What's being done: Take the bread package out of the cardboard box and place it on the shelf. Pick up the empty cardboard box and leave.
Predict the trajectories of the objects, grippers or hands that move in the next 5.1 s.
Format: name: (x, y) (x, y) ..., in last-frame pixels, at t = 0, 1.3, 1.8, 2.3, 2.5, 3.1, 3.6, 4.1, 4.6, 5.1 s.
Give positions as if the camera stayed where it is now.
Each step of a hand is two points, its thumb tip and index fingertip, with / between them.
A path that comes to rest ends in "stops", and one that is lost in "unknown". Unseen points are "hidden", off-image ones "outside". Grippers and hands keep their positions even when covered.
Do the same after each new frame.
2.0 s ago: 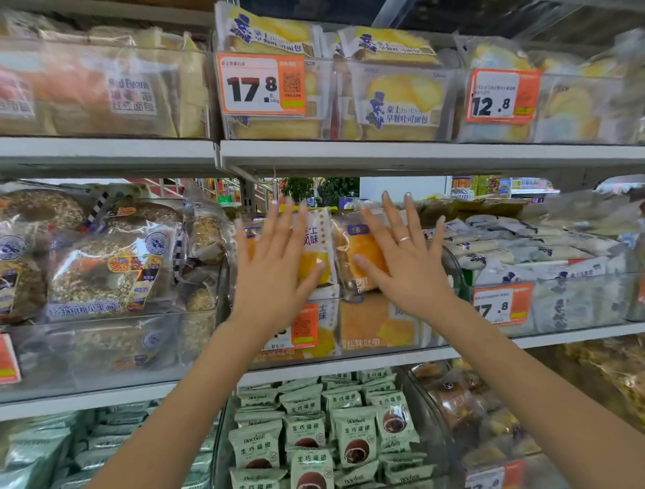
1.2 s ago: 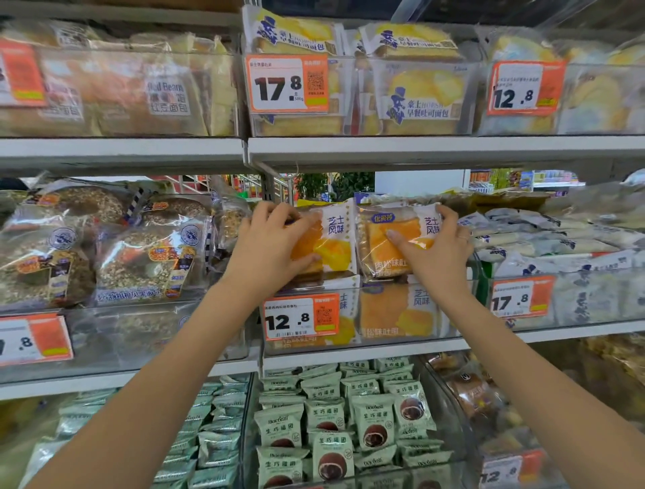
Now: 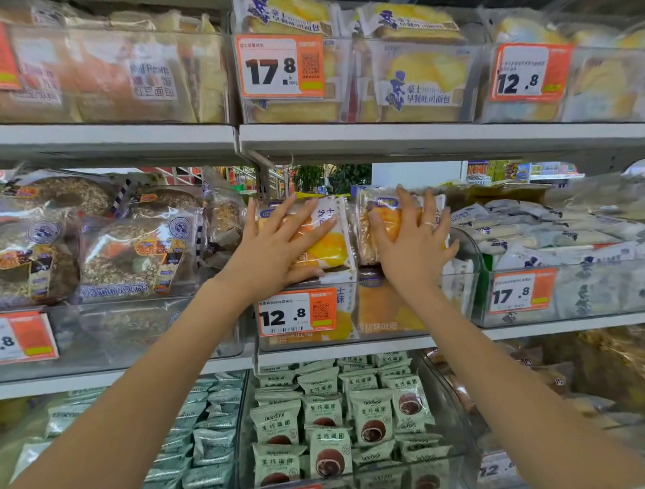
left hand: (323, 267)/(330, 220) (360, 280)/(361, 226) (380, 251)/(389, 205) (380, 249)/(386, 205) (385, 256)/(388, 208) (368, 407)/(373, 385) outside outside unknown
right hand: (374, 211)/(398, 188) (400, 240)/(447, 193) (394, 238)/(413, 202) (414, 227)/(423, 192) (414, 233)/(425, 194) (403, 375)/(397, 336) outside outside outside outside

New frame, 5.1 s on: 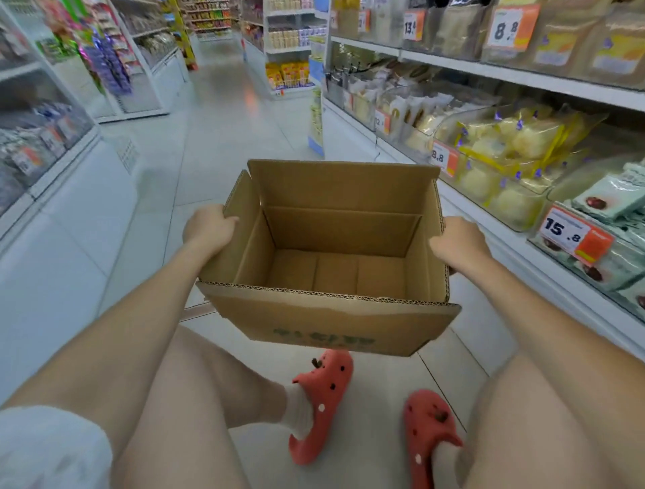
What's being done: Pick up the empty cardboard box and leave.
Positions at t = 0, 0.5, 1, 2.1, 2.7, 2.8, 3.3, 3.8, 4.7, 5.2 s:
open brown cardboard box: (335, 257) (279, 228) (229, 182) (161, 36) (157, 28) (159, 28) (159, 29) (141, 32) (110, 65) (107, 108)
left hand: (236, 214)/(229, 222) (214, 219)/(207, 226) (145, 174)/(137, 186) (83, 21)/(79, 34) (103, 18)/(101, 27) (109, 19)/(106, 27) (116, 24)/(115, 30) (101, 26)/(100, 32) (78, 63)/(79, 66) (80, 107)/(80, 112)
right hand: (442, 245)/(436, 245) (337, 212)/(334, 211) (297, 162)/(302, 164) (222, 24)/(221, 24) (202, 17)/(204, 24) (201, 17)/(202, 23) (191, 19)/(191, 23) (170, 24)/(169, 27) (135, 57)/(134, 61) (130, 99)/(130, 102)

